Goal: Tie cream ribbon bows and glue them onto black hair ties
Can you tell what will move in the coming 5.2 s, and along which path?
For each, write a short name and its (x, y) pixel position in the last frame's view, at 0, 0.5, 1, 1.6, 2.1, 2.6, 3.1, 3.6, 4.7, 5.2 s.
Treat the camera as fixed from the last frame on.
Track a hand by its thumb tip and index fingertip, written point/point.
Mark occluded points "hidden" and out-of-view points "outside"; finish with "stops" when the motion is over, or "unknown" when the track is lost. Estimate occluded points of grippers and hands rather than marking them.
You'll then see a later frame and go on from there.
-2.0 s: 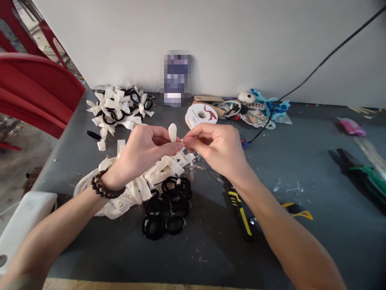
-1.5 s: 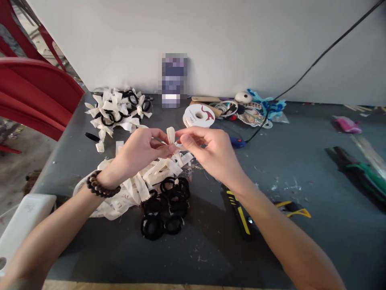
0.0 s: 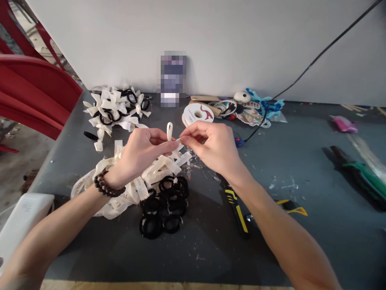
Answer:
cream ribbon bow: (173, 140) (176, 140) (177, 142) (168, 135) (169, 150) (172, 155) (173, 155) (171, 157) stops
left hand: (185, 143)/(172, 151) (178, 146)/(180, 147) (179, 149)/(174, 156) (173, 134)/(172, 139) (152, 140)/(157, 139) (170, 156)/(169, 156) (170, 156)/(168, 156) (166, 154)/(166, 153) (175, 161)/(168, 147) (177, 165)/(169, 144)
right hand: (180, 138)/(179, 140) (179, 138)/(174, 132) (177, 139)/(179, 143) (180, 126)/(176, 136) (170, 148)/(172, 153) (171, 156)/(173, 160) (175, 156)/(175, 160) (175, 156)/(177, 162) (179, 156)/(181, 162) (176, 155)/(170, 156)

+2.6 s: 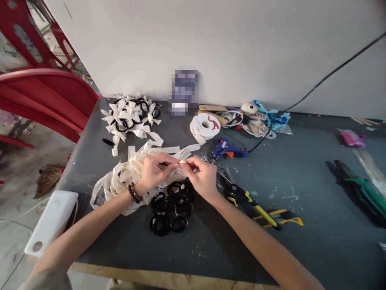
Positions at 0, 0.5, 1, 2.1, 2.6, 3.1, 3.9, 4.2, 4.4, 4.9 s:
left hand: (180, 164)/(179, 164) (180, 164)/(178, 164) (177, 162)/(177, 162) (185, 169)/(178, 155) (186, 173)/(179, 153) (184, 168)/(179, 157) (176, 162)/(174, 152) (178, 163)/(175, 149) stops
right hand: (181, 164)/(182, 168) (185, 164)/(185, 168) (184, 164)/(186, 169) (188, 164)/(190, 170) (186, 163)/(180, 165) stops

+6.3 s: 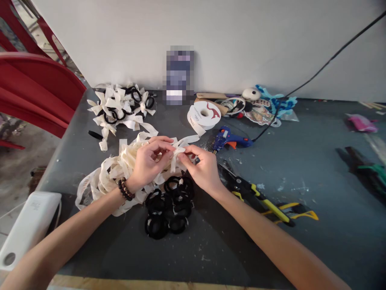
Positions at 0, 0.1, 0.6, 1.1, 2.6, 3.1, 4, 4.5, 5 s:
left hand: (172, 153)/(174, 151) (172, 153)/(173, 151) (172, 153)/(174, 153) (172, 152)/(175, 150) (179, 160)/(175, 158) (182, 163)/(177, 157) (178, 156)/(167, 145) (177, 156)/(171, 144) (178, 155)/(173, 157)
right hand: (178, 155)/(178, 157) (179, 154)/(178, 157) (178, 155)/(177, 156) (178, 154)/(177, 156) (182, 155)/(180, 158) (182, 155)/(180, 158) (181, 156)/(181, 160) (180, 155)/(178, 161) (176, 158)/(178, 165)

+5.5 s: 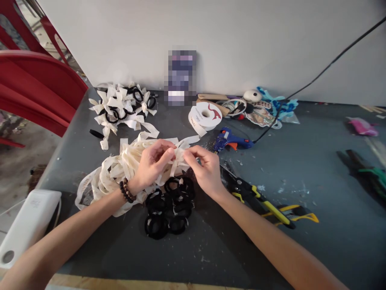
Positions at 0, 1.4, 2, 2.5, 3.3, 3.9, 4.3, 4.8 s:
cream ribbon bow: (179, 155) (180, 157) (180, 162) (181, 163) (182, 166) (180, 163) stops
left hand: (177, 150)/(176, 151) (180, 157)/(176, 139) (178, 157)/(176, 158) (185, 164)/(173, 156) (181, 160)/(173, 146) (179, 157)/(176, 159) (178, 155)/(175, 161) (183, 158)/(179, 162)
right hand: (184, 153)/(183, 161) (183, 156)/(179, 156) (186, 156)/(182, 159) (182, 157)/(182, 161) (184, 158)/(177, 154) (182, 157)/(180, 158) (182, 158)/(175, 151) (182, 155)/(182, 156)

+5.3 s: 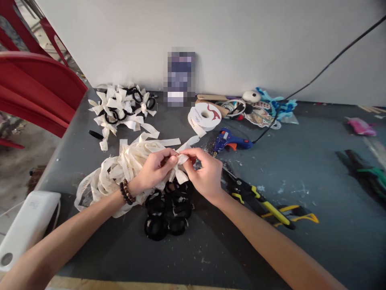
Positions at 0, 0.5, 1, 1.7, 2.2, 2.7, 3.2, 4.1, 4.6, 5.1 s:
cream ribbon bow: (181, 164) (181, 163) (182, 166) (179, 163) (179, 164) (180, 165) (179, 165) (177, 158) stops
left hand: (182, 159)/(180, 164) (179, 154)/(176, 156) (185, 166)/(179, 162) (176, 160)/(175, 153) (175, 159)/(175, 157) (176, 159)/(183, 155) (175, 157)/(176, 156) (173, 155)/(174, 150) (173, 156)/(176, 147) (171, 155)/(177, 150)
right hand: (184, 156)/(181, 156) (183, 156)/(182, 157) (181, 159)/(181, 160) (182, 157)/(180, 157) (181, 158)/(178, 159) (182, 158)/(181, 156) (181, 157)/(179, 159) (177, 160)/(178, 162) stops

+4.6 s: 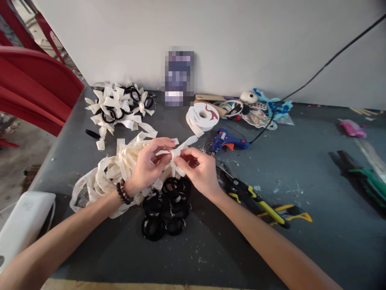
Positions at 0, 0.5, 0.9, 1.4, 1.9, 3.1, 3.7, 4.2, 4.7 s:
left hand: (171, 156)/(174, 147) (169, 155)/(175, 150) (171, 156)/(170, 159) (176, 157)/(176, 153) (178, 161)/(175, 158) (174, 160)/(173, 160) (177, 159)/(172, 160) (179, 162)/(163, 155) (175, 164)/(168, 151)
right hand: (175, 158)/(177, 159) (174, 158)/(176, 161) (175, 159)/(177, 161) (178, 156)/(179, 158) (177, 157)/(177, 158) (180, 156)/(180, 159) (179, 157)/(180, 153) (182, 158)/(181, 153) (174, 162)/(178, 150)

